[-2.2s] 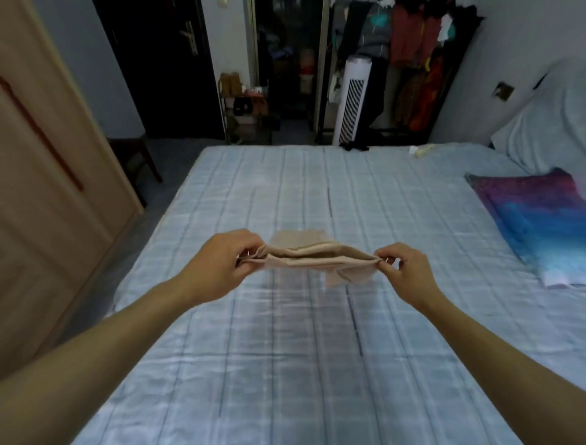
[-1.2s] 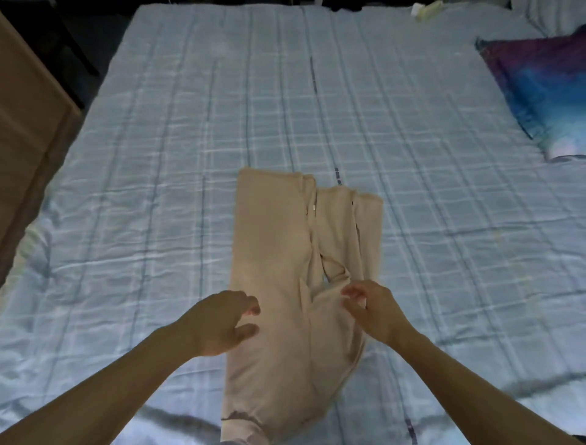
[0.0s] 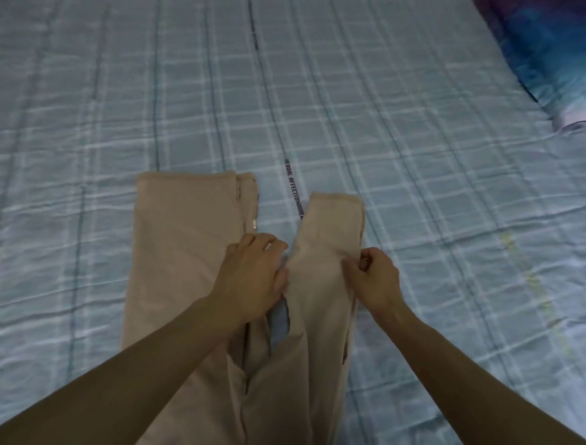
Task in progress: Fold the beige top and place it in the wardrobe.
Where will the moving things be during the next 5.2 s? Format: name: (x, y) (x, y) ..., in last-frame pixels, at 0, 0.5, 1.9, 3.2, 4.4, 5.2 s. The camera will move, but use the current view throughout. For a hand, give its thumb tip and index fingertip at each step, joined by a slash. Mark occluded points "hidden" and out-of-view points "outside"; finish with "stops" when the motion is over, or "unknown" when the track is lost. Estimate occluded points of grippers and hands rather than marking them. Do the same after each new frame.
beige top: (243, 326) (246, 319) (273, 294) (220, 292) (184, 348) (189, 405)
left hand: (285, 265)/(287, 244) (322, 236)/(329, 223) (342, 204)/(349, 170) (248, 154)/(256, 146) (201, 297)/(188, 294) (196, 367)/(176, 331)
right hand: (347, 258)/(352, 262) (344, 236)/(355, 242) (375, 181)/(380, 164) (289, 189)/(272, 159) (217, 310)/(230, 301) (261, 362)/(261, 368)

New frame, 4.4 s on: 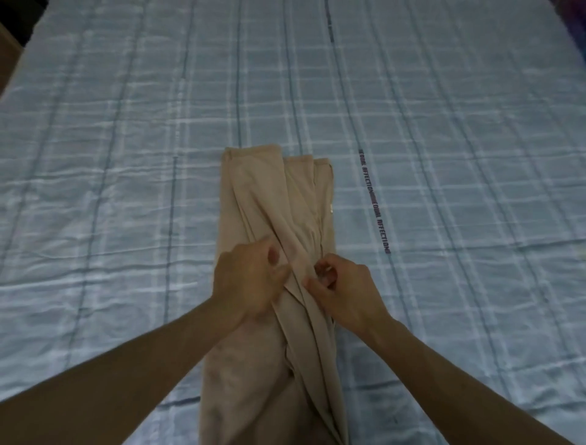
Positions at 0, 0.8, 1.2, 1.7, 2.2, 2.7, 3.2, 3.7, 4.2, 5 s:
beige top: (275, 307) (281, 355) (276, 363) (270, 365) (265, 356) (258, 354) (266, 281) (276, 228) (279, 230) (279, 220)
left hand: (290, 264)/(278, 260) (289, 326)/(275, 290) (308, 353)/(317, 307) outside outside outside (227, 248)/(227, 255) (243, 150)/(232, 136) (279, 210)/(272, 182) (233, 297)/(244, 273)
right hand: (303, 278)/(313, 273) (344, 331)/(342, 337) (303, 402)/(334, 338) (327, 418)/(324, 392) outside outside/(299, 444) (308, 251)/(317, 261) (303, 163)/(314, 145) (284, 212)/(289, 183) (304, 287)/(293, 254)

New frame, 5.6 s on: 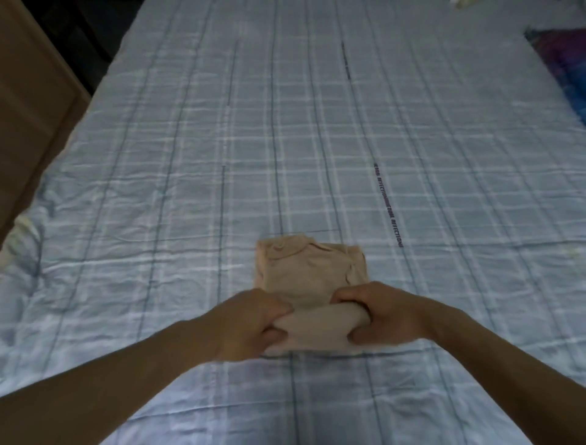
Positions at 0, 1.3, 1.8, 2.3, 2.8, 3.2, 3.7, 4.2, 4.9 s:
beige top: (311, 298) (313, 269) (314, 271) (313, 243) outside hidden hidden hidden hidden
left hand: (289, 332)/(285, 329) (301, 276)/(297, 244) (289, 317)/(294, 264) (265, 279)/(287, 246) outside unknown
right hand: (349, 338)/(334, 317) (319, 269)/(318, 240) (322, 303)/(324, 259) (348, 269)/(331, 236) outside unknown

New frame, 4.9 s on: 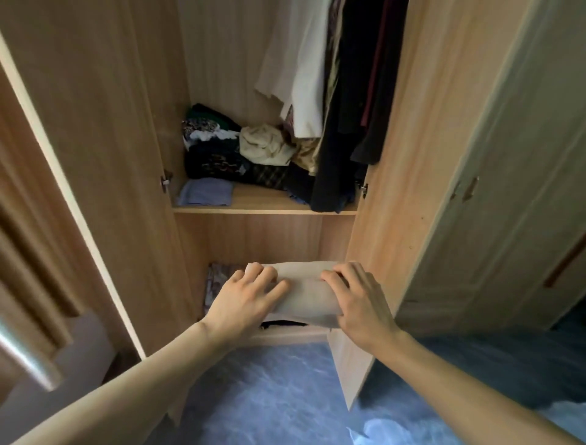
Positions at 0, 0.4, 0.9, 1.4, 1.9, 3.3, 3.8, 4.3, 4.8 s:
beige top: (304, 292) (292, 248) (264, 190) (253, 182) (258, 169) (256, 187) stops
left hand: (264, 310)/(276, 286) (257, 266)/(276, 238) (237, 192)/(249, 177) (229, 184)/(239, 173) (238, 168)/(244, 163) (245, 189)/(244, 185) (240, 169)/(238, 171) (275, 176)/(270, 175) (297, 158)/(294, 150)
right hand: (343, 314)/(324, 279) (321, 262)/(306, 236) (286, 195)/(276, 174) (270, 187)/(262, 169) (271, 179)/(267, 164) (265, 193)/(265, 181) (261, 183)/(261, 167) (291, 180)/(292, 160) (320, 170)/(323, 146)

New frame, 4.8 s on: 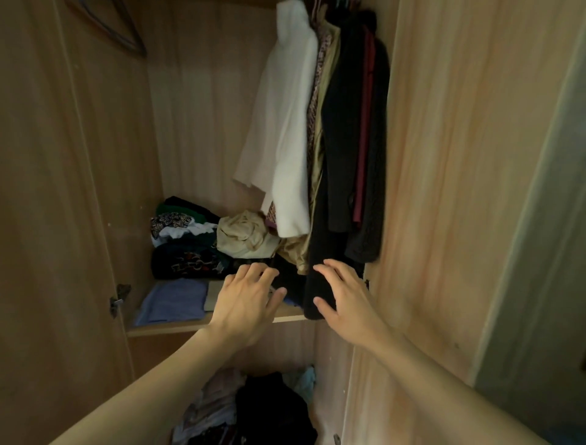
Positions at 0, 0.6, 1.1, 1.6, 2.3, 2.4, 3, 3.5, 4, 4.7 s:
wooden wardrobe door: (453, 220) (453, 220) (453, 220) (445, 229) (381, 233) (369, 225) (324, 205) (319, 195) (322, 196) (322, 179)
left hand: (283, 286)/(278, 271) (319, 320)/(312, 299) (414, 298)/(402, 274) (420, 302)/(406, 278) (354, 315)/(352, 291) (336, 310)/(336, 283) (273, 291)/(268, 258) (254, 278)/(253, 248) (241, 268)/(241, 239) (229, 268)/(224, 240)
right hand: (315, 297)/(315, 264) (384, 316)/(385, 277) (500, 288)/(526, 235) (485, 287)/(517, 245) (368, 290)/(375, 238) (349, 288)/(354, 235) (282, 265)/(278, 219) (271, 254)/(268, 216) (268, 248)/(265, 214) (264, 245)/(264, 216)

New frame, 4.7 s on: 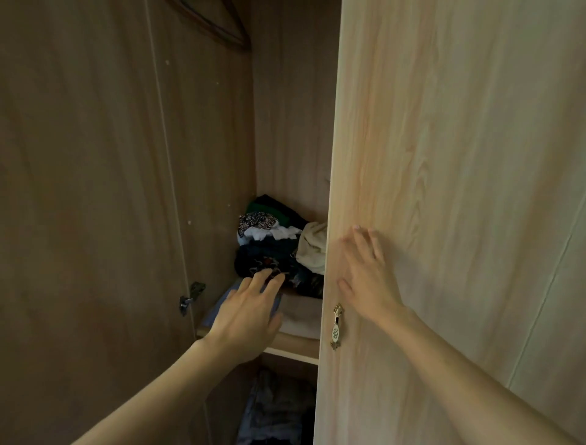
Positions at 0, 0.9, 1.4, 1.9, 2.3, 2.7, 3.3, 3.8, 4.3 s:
wooden wardrobe door: (92, 220) (92, 220) (27, 196) (74, 217) (155, 206) (217, 197) (241, 178) (246, 168) (246, 167)
left hand: (283, 307)/(283, 268) outside outside outside (100, 268)/(100, 205) (226, 258)/(240, 206) (267, 254)/(292, 207) (269, 240)/(298, 200) (297, 239)/(306, 198)
right hand: (339, 279)/(344, 239) (76, 332)/(109, 276) (28, 320)/(62, 256) (57, 315)/(90, 250) (103, 369)/(129, 280) (226, 318)/(260, 248) (289, 269)/(322, 228) (306, 242)/(351, 189) (319, 239)/(361, 188)

